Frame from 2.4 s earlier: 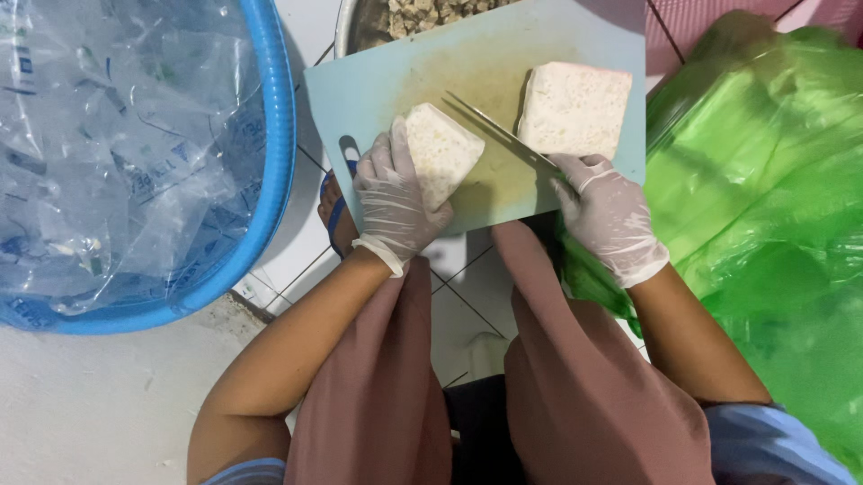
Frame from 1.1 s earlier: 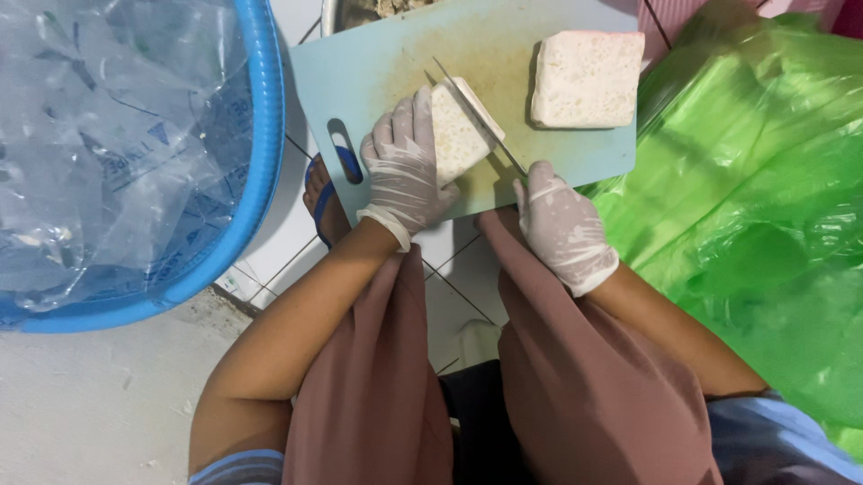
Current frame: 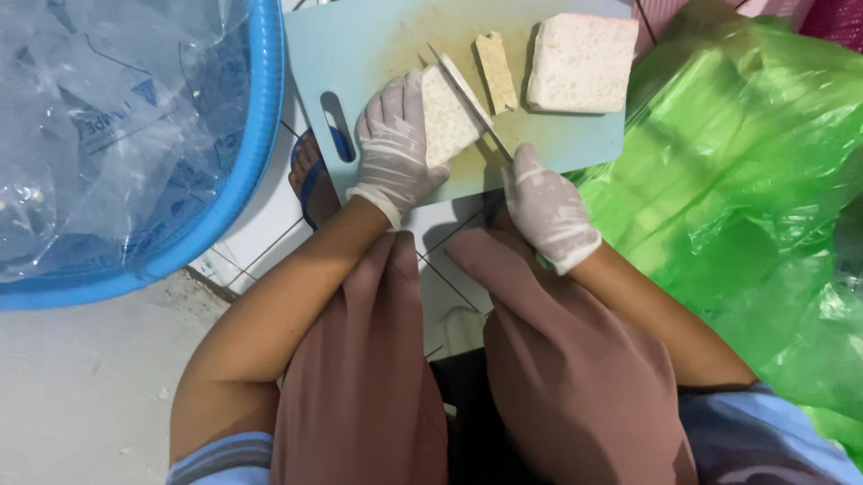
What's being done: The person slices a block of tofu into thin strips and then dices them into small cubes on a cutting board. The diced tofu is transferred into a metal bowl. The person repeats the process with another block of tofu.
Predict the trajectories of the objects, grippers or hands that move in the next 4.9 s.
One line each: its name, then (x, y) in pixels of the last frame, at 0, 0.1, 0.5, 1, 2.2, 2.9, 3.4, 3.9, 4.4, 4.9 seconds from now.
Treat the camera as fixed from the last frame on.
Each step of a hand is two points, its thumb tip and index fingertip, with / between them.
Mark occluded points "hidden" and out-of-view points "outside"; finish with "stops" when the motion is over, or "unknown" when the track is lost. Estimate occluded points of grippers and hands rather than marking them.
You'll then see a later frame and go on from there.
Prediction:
kitchen knife with green handle: (485, 123) (483, 124) (495, 134) (481, 139) (477, 139) (465, 132) (463, 142) (462, 136) (451, 134) (442, 140)
white tofu block: (442, 117) (444, 112) (444, 115) (436, 118) (428, 128) (432, 122) (433, 116) stops
left hand: (447, 168)/(414, 73) (446, 166)/(412, 72) (448, 166)/(410, 72) (447, 166)/(408, 73) (436, 176)/(385, 97) (439, 181)/(386, 98) (435, 180)/(380, 103) (431, 168)/(366, 105) (424, 158)/(372, 113) (424, 156)/(373, 115)
right hand: (501, 169)/(518, 175) (510, 171)/(515, 144) (505, 177)/(522, 173) (496, 181)/(512, 183) (492, 178)/(509, 171) (479, 170)/(494, 166) (480, 185)/(496, 178) (479, 177)/(495, 174) (467, 172)/(477, 159) (461, 175)/(475, 171)

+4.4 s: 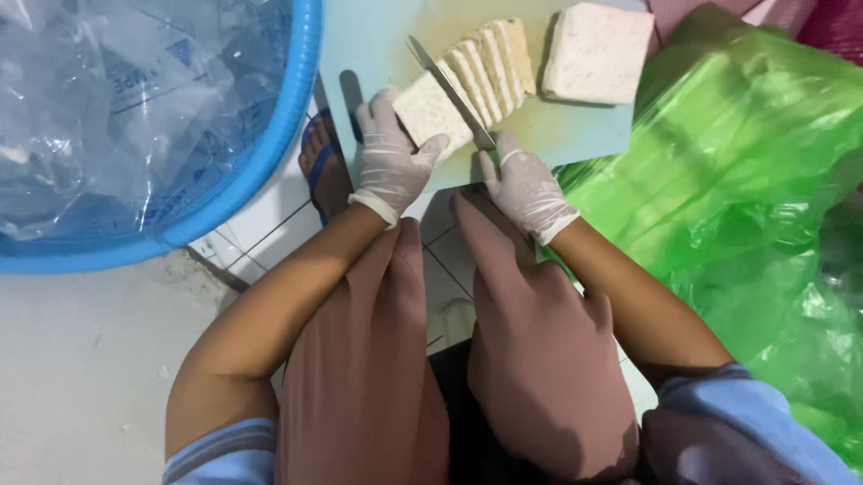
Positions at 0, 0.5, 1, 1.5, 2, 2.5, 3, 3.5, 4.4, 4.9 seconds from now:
kitchen knife with green handle: (469, 119) (459, 125) (453, 131) (453, 137) (451, 132) (439, 133) (441, 141) (437, 132) (416, 130) (450, 159)
left hand: (442, 141)/(394, 93) (442, 139)/(394, 96) (417, 133)/(392, 101) (420, 131)/(381, 97) (415, 141)/(396, 112) (416, 135)/(395, 105) (413, 134)/(395, 110) (407, 130)/(388, 109) (415, 145)/(401, 126) (413, 139)/(391, 115)
right hand: (484, 156)/(493, 144) (477, 160)/(489, 157) (470, 169)/(482, 166) (470, 176)/(485, 170) (465, 174)/(479, 170) (452, 167)/(466, 160) (457, 180)/(470, 177) (451, 175)/(465, 166) (434, 165)/(449, 161) (468, 208)/(485, 196)

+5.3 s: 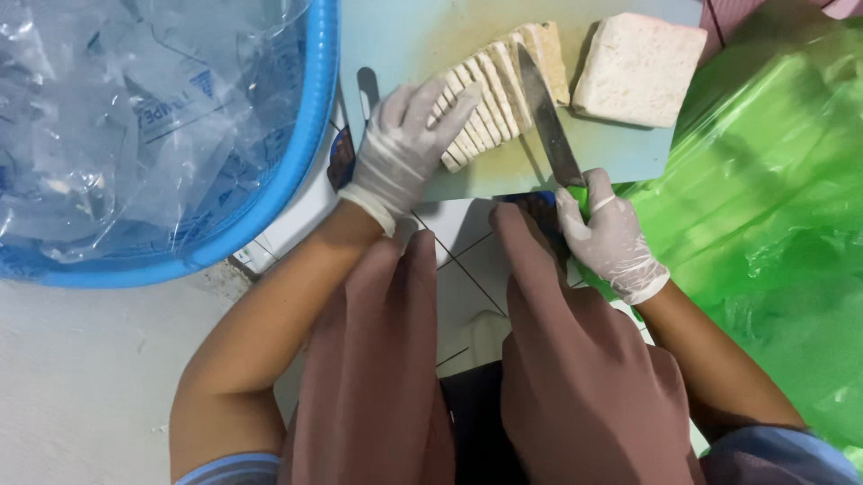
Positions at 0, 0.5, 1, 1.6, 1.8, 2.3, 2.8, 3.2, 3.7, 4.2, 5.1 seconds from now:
kitchen knife with green handle: (556, 141) (594, 134) (541, 165) (521, 152) (538, 129) (521, 131) (517, 129) (499, 111) (511, 134) (493, 119) (490, 128)
white tofu block: (485, 97) (504, 90) (502, 91) (461, 136) (447, 133) (462, 113) (465, 112) (470, 107) (457, 118) (461, 116) (451, 119)
left hand: (427, 109)/(472, 85) (450, 110)/(498, 82) (430, 121)/(475, 94) (424, 127)/(459, 105) (466, 162)/(441, 99) (492, 131)/(449, 80) (485, 137)/(457, 72) (495, 124)/(457, 75) (473, 150)/(436, 79) (475, 141)/(442, 83) (458, 164)/(418, 96)
right hand: (563, 196)/(577, 189) (598, 194)/(608, 185) (577, 226)/(591, 215) (552, 204)/(554, 186) (560, 186)/(568, 173) (545, 186)/(548, 163) (542, 187)/(561, 188) (516, 156)/(528, 155) (533, 194)/(546, 183) (516, 163)/(522, 164) (509, 171)/(520, 170)

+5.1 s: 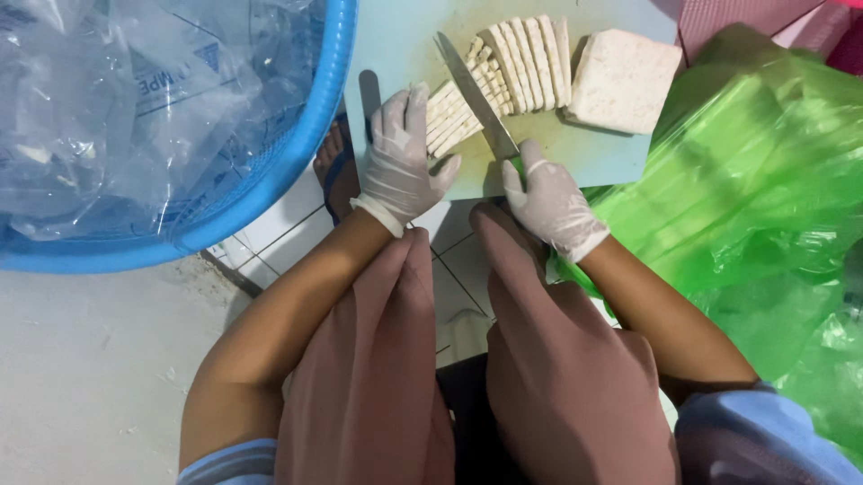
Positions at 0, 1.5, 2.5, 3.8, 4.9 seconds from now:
kitchen knife with green handle: (489, 124) (471, 140) (466, 138) (451, 147) (503, 127)
left hand: (458, 156)/(425, 87) (450, 146)/(418, 102) (445, 147)/(408, 103) (442, 149)/(412, 115) (482, 155)/(433, 81)
right hand: (506, 166)/(516, 165) (489, 182)/(502, 187) (487, 184)/(500, 181) (473, 191)/(488, 188) (513, 190)/(527, 174)

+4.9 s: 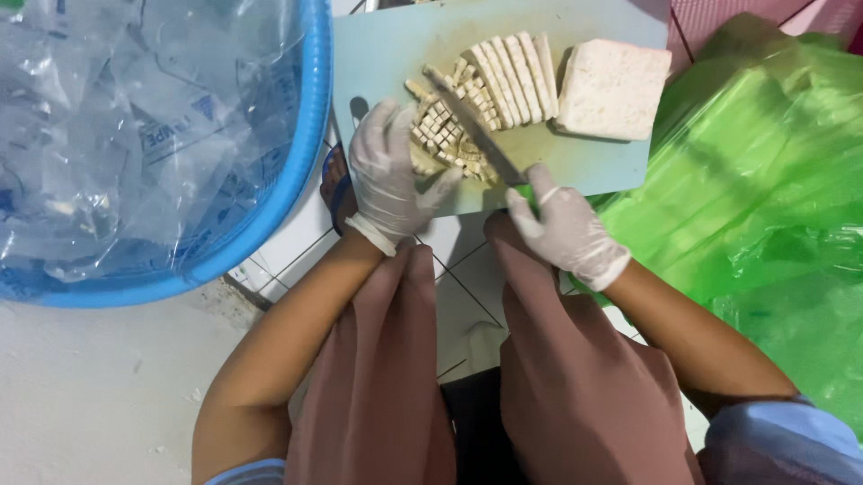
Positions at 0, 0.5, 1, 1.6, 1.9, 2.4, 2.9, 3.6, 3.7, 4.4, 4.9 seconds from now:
kitchen knife with green handle: (488, 144) (650, 134) (658, 143) (620, 156) (490, 219) (475, 162) (503, 130) (502, 134) (502, 134) (485, 137) (490, 127)
white tofu block: (452, 125) (452, 125) (481, 108) (489, 60) (414, 75) (400, 172) (414, 139) (406, 148) (406, 149) (404, 154) (434, 141)
left hand: (464, 176)/(411, 108) (503, 95)/(560, 45) (497, 89)/(541, 70) (520, 102)/(518, 17) (482, 107)/(455, 32) (431, 198)/(415, 145) (452, 157)/(401, 108) (369, 106)/(384, 89) (379, 106)/(393, 85) (424, 171)/(397, 112) (451, 163)/(428, 95)
right hand: (502, 206)/(517, 189) (640, 194)/(645, 188) (653, 208)/(655, 197) (627, 216)/(633, 204) (513, 238)/(519, 235) (501, 207)/(514, 197) (528, 177)/(545, 172) (528, 179)/(540, 170) (528, 180)/(538, 168) (510, 176)/(524, 172) (515, 171)/(528, 165)

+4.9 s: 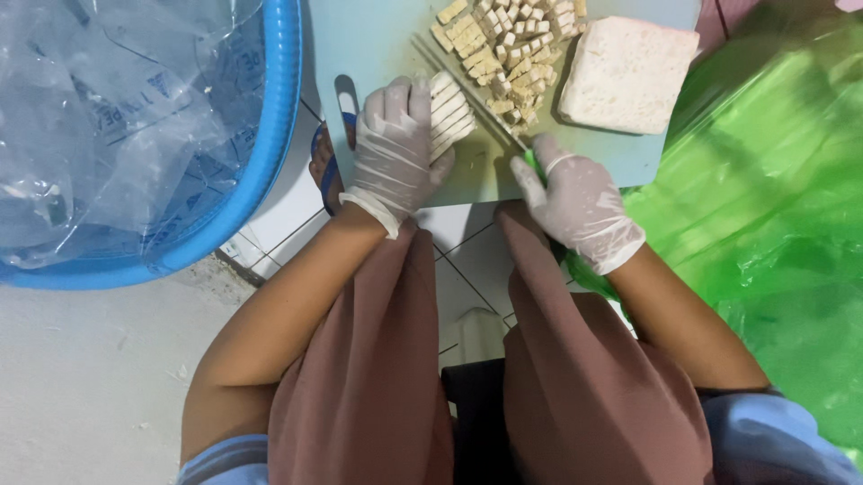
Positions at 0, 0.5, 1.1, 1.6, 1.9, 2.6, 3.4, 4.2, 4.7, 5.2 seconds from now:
kitchen knife with green handle: (489, 112) (491, 112) (480, 117) (490, 133) (467, 122) (459, 120) (458, 124) (456, 116) (459, 136) (452, 125)
white tofu block: (437, 117) (444, 110) (439, 114) (438, 119) (433, 124) (425, 126) (423, 130) (431, 119) (425, 124) (422, 127)
left hand: (446, 149)/(421, 73) (460, 135)/(427, 72) (464, 128)/(425, 76) (451, 151)/(414, 87) (447, 146)/(418, 89) (443, 158)/(405, 101) (432, 154)/(403, 103) (446, 137)/(416, 96) (436, 154)/(402, 102) (428, 148)/(400, 105)
right hand: (514, 163)/(530, 155) (513, 162)/(530, 153) (526, 183)/(529, 182) (511, 183)/(525, 176) (513, 186)/(506, 171) (481, 178)/(491, 163) (482, 170)/(490, 164) (483, 163)/(493, 158) (483, 196)/(503, 187) (478, 176)/(490, 168)

